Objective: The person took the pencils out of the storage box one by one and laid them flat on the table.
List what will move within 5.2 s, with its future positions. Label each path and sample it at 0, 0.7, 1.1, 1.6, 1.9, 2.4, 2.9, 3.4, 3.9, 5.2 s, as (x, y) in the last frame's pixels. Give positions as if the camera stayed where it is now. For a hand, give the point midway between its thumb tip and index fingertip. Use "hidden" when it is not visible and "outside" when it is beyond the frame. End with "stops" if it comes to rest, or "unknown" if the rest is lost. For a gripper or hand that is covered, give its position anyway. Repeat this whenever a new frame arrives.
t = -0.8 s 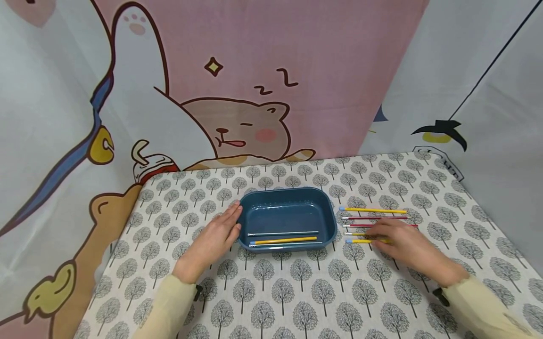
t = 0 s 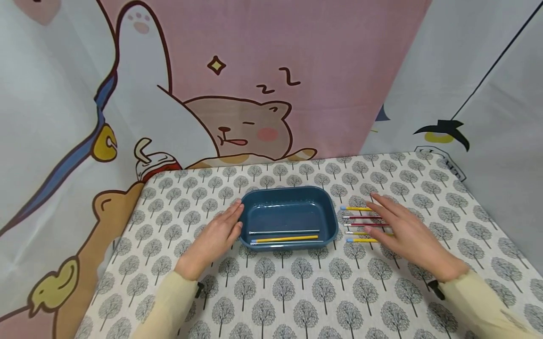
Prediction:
teal pencil with white eraser: (284, 232) (284, 232) (284, 232) (284, 232) (284, 232) (284, 232) (284, 232) (284, 232) (284, 232) (267, 231)
right hand: (372, 217) (346, 205) (319, 206) (293, 208) (281, 210) (269, 217) (264, 224) (262, 229) (263, 233) (268, 239)

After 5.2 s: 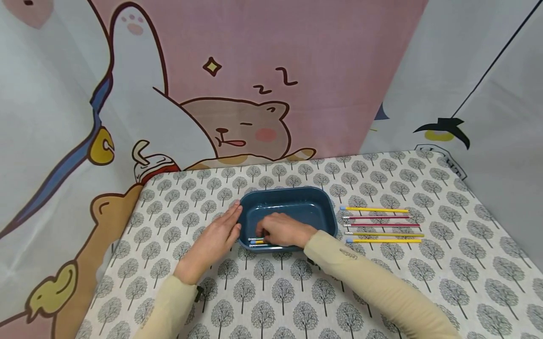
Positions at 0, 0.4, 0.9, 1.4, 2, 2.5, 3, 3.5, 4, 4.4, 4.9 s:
teal pencil with white eraser: (259, 238) (258, 238) (258, 233) (257, 229) (258, 227) (287, 226) (296, 226) (312, 221) (339, 221) (356, 226) (373, 233)
right hand: (267, 240) (267, 240) (267, 235) (266, 229) (266, 227) (269, 226) (279, 222) (296, 219) (319, 220) (338, 220) (355, 226)

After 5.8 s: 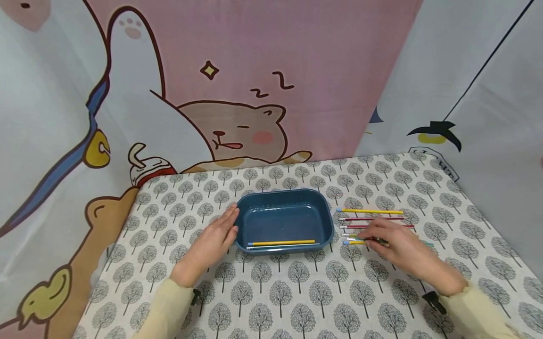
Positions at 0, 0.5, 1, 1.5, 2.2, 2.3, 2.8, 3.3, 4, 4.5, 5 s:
right hand: (370, 242) (368, 247) (366, 248) (365, 249) (365, 250) (365, 250) (364, 251) (364, 251) (366, 241) (358, 221) (343, 212)

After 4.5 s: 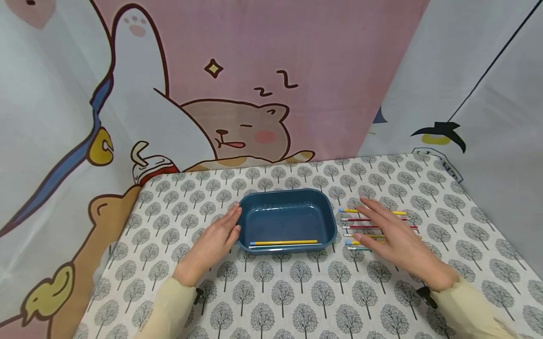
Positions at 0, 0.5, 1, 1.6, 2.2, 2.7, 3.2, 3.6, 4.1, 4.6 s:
yellow pencil with blue eraser: (283, 243) (283, 243) (283, 243) (283, 243) (283, 243) (283, 243) (283, 243) (283, 243) (283, 243) (259, 244)
right hand: (361, 221) (346, 212) (316, 212) (281, 217) (261, 223) (256, 223) (253, 229) (254, 230) (261, 239) (265, 243)

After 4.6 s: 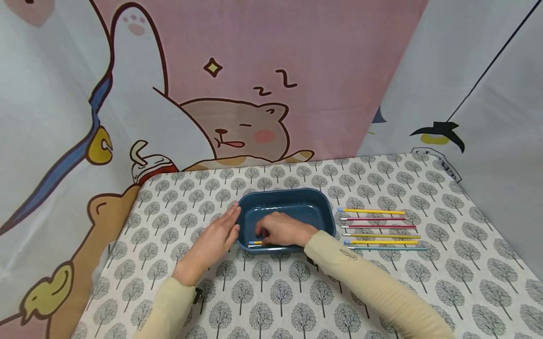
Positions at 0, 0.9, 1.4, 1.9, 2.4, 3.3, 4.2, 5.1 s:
yellow pencil with blue eraser: (258, 243) (260, 243) (262, 238) (265, 232) (267, 227) (303, 217) (343, 204) (359, 198)
right hand: (264, 242) (268, 244) (269, 240) (268, 234) (271, 228) (286, 217) (325, 203) (343, 195)

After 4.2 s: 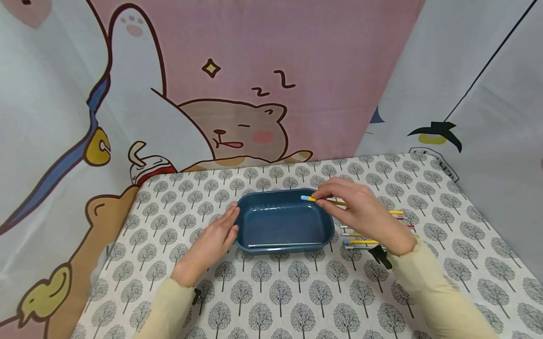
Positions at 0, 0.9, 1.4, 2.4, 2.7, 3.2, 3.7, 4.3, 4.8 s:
yellow pencil with blue eraser: hidden hidden (363, 193) (368, 198) (368, 200) (367, 202) (368, 202) (373, 202) (373, 202)
right hand: (323, 203) (341, 195) (348, 193) (352, 198) (351, 202) (352, 203) (352, 204) (356, 198) (358, 180)

